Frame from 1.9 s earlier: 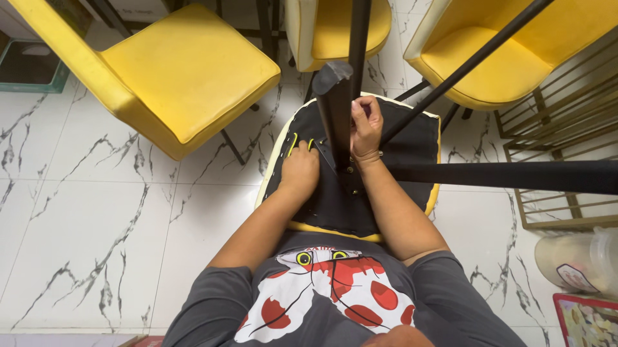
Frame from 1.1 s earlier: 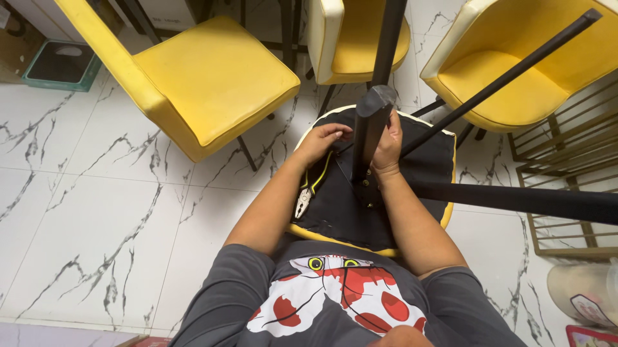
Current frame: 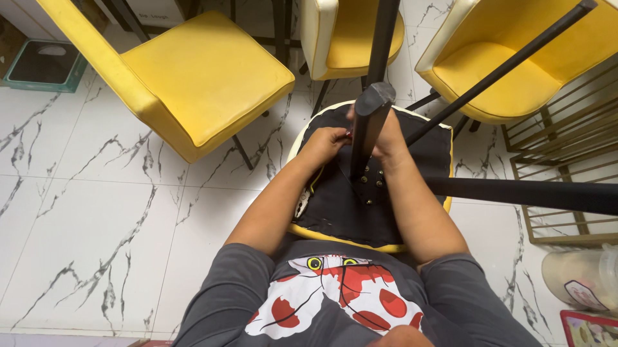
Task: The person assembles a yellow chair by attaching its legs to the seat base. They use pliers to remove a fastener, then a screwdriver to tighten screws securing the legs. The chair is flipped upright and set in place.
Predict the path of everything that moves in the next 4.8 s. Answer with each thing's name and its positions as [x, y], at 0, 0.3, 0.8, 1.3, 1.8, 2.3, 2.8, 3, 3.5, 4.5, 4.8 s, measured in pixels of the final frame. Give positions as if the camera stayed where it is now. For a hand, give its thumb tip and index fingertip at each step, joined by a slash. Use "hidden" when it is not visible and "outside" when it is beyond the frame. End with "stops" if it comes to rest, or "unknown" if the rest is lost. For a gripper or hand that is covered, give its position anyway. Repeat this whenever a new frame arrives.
red-handled screwdriver: [349, 132] hidden hidden hidden [349, 125] [349, 124] [348, 124] [348, 123] [346, 122] [350, 125] [347, 119]
left hand: [350, 141]/[353, 136] [349, 143]/[353, 132] [347, 135]/[350, 127] [344, 133]/[348, 122] [348, 136]/[354, 124] [350, 141]/[354, 131] [351, 139]/[353, 127] [346, 132]/[349, 120] [345, 132]/[350, 121] [347, 135]/[352, 124] [350, 134]/[346, 124]
right hand: [355, 109]/[353, 113] [358, 109]/[355, 108] [361, 100]/[353, 100] [341, 93]/[346, 101] [346, 88]/[351, 97] [339, 102]/[337, 103] [342, 94]/[340, 99] [338, 95]/[335, 92] [339, 91]/[336, 89] [340, 86]/[336, 90] [344, 88]/[340, 93]

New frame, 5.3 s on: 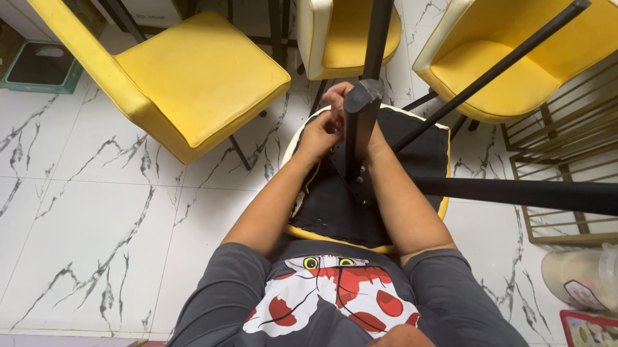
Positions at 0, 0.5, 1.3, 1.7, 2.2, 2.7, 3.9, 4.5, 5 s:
yellow chair with black underside and black legs: [363, 178] [363, 178] [363, 178] [363, 178] [363, 178] [363, 178] [369, 172] [368, 166] [368, 166]
red-handled screwdriver: [341, 121] [340, 116] hidden hidden hidden hidden [470, 120] [400, 101] [400, 103]
left hand: [347, 135]/[344, 124] [342, 129]/[342, 119] [348, 138]/[351, 124] [349, 135]/[346, 129] [347, 131]/[350, 122] [348, 128]/[348, 120] [356, 104]/[360, 103] [376, 121]/[382, 118] [374, 116]/[381, 112]
right hand: [332, 93]/[328, 100] [341, 94]/[337, 94] [343, 89]/[338, 97] [351, 99]/[347, 97] [373, 88]/[358, 90] [360, 94]/[358, 82] [518, 100]/[506, 109] [405, 74]/[406, 79] [405, 76]/[406, 82]

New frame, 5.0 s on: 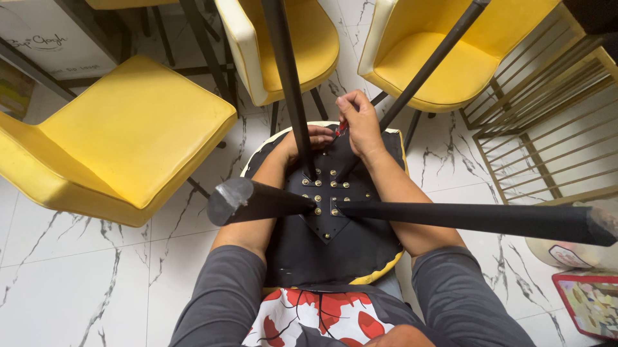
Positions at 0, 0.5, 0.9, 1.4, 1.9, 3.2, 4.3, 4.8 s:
left hand: [323, 140]/[330, 132] [329, 146]/[336, 139] [328, 150]/[333, 142] [332, 147]/[336, 142] [333, 139]/[337, 138] [337, 142]/[340, 137] stops
right hand: [339, 99]/[342, 104] [338, 98]/[341, 104] [325, 109]/[328, 123] [339, 86]/[335, 100] [325, 114]/[337, 110] [341, 126]/[352, 116] [344, 130]/[343, 113] [345, 131]/[340, 119]

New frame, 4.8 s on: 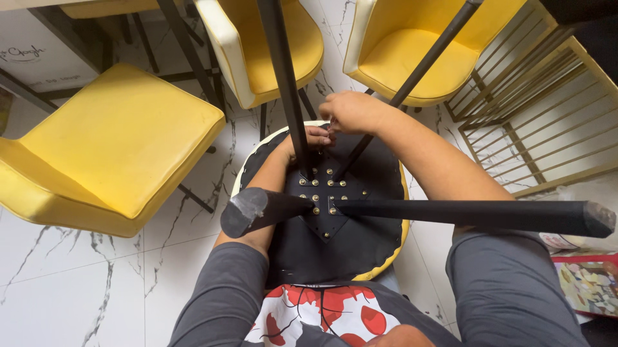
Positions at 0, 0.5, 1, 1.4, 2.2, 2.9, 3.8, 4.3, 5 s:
red-handled screwdriver: [331, 133] [332, 133] [332, 131] [335, 131] [330, 127] [379, 124] [400, 159] [399, 168] [393, 167]
left hand: [327, 142]/[332, 137] [326, 145]/[330, 138] [327, 148]/[330, 140] [329, 147]/[330, 143] [328, 148]/[323, 140] [287, 99]/[305, 105] [355, 174]/[360, 165] stops
right hand: [333, 130]/[327, 119] [348, 127]/[338, 128] [337, 129]/[326, 125] [336, 125]/[343, 118] [337, 126]/[328, 124] [379, 131]/[377, 119] [404, 142]/[405, 143] [412, 142]/[410, 150] [398, 142]/[397, 149]

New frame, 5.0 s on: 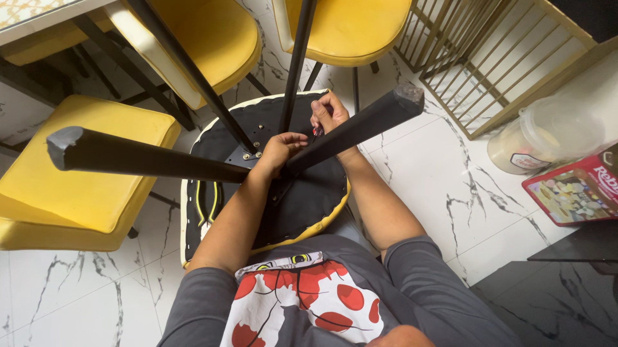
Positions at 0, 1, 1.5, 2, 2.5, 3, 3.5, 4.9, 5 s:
red-handled screwdriver: [319, 129] [303, 127] [303, 126] [305, 118] [309, 124] [313, 125] [306, 123] [307, 125] [302, 122]
left hand: [299, 146]/[306, 139] [309, 137]/[312, 135] [310, 135]/[310, 133] [309, 129]/[312, 123] [310, 131]/[315, 127] [316, 138]/[318, 127] [320, 135]/[313, 123] [307, 138]/[312, 129] [305, 132]/[310, 126]
right hand: [315, 103]/[319, 111] [295, 99]/[305, 114] [287, 103]/[293, 99] [291, 86]/[292, 91] [298, 97]/[298, 102] [306, 100]/[303, 104] [298, 91]/[298, 96] [286, 102]/[285, 101] [288, 97]/[288, 98]

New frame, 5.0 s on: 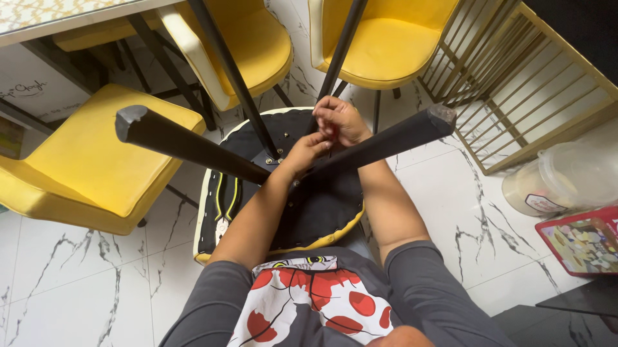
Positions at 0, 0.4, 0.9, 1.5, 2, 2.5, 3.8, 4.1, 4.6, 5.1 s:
red-handled screwdriver: [330, 135] [335, 134] [372, 130] hidden hidden hidden hidden hidden hidden hidden
left hand: [329, 144]/[335, 139] [333, 145]/[313, 137] [297, 195]/[298, 183] [266, 203]/[245, 162] [268, 205]/[238, 165] [268, 205]/[248, 167] [275, 206]/[250, 164] [275, 206]/[253, 163] [279, 205]/[258, 163] [275, 209]/[260, 169]
right hand: [320, 110]/[320, 111] [339, 99]/[341, 100] [354, 134]/[352, 126] [325, 181]/[322, 164] [329, 177]/[326, 162] [327, 181]/[323, 166] [336, 180]/[333, 165] [334, 177]/[332, 162] [336, 173]/[331, 158] [336, 180]/[333, 164]

